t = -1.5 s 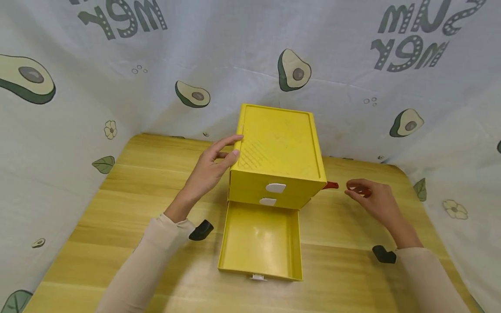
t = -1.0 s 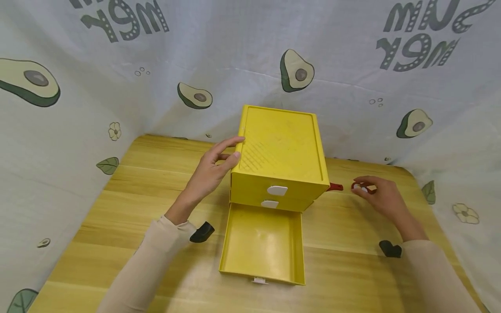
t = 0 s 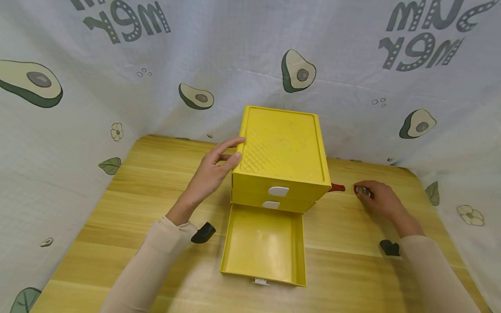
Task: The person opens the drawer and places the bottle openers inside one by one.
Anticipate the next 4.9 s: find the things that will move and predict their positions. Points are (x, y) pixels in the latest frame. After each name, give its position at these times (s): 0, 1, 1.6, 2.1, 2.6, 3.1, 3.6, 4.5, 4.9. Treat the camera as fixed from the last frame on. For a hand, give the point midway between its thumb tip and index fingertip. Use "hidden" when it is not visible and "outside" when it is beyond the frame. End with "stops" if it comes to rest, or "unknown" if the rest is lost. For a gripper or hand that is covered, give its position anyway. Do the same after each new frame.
red bottle opener: (365, 191) (360, 195) (342, 212) (312, 235) (273, 245) (246, 253) (238, 254) (243, 252) (243, 252)
right hand: (368, 191) (360, 196) (341, 212) (308, 237) (271, 249) (248, 257) (241, 253) (267, 241) (289, 236)

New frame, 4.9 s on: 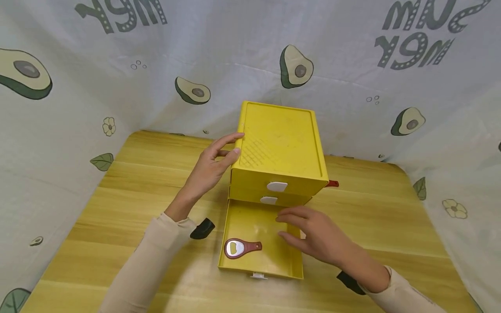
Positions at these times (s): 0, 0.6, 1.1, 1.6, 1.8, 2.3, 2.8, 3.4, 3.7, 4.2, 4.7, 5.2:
red bottle opener: (331, 183) (331, 183) (331, 183) hidden hidden hidden hidden (327, 193) (331, 192) (335, 197) (329, 215) (306, 228)
right hand: (288, 230) (310, 224) (327, 209) (331, 191) (327, 189) (323, 189) (324, 189) (330, 195) (334, 195) (336, 199) (329, 216) (303, 231)

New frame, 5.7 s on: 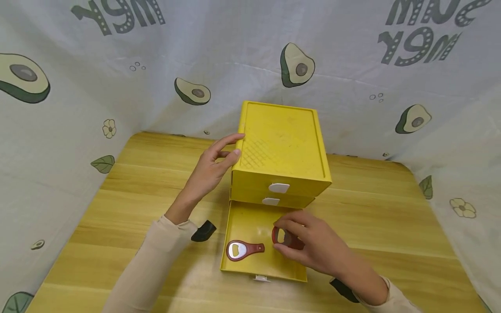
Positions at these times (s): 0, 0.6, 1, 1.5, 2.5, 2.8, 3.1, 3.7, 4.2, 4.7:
yellow plastic drawer with white handle: (264, 241) (264, 241) (264, 241) (264, 241) (264, 241) (264, 242) (264, 238) (265, 228) (267, 221) (267, 215)
red bottle opener: (287, 238) (277, 240) (272, 240) (278, 243) (278, 243) (278, 243) (278, 243) (278, 243) (278, 243) hidden
right hand: (284, 240) (276, 243) (280, 233) (290, 252) (281, 298) (278, 295) (277, 286) (280, 267) (281, 248) (281, 226)

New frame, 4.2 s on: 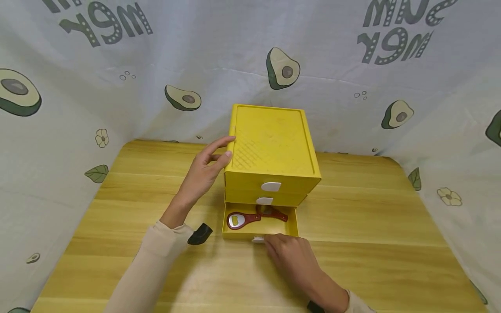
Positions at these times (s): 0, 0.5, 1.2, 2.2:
yellow plastic drawer with white handle: (261, 220) (261, 214) stops
right hand: (275, 245) (275, 224) (274, 216) (283, 217)

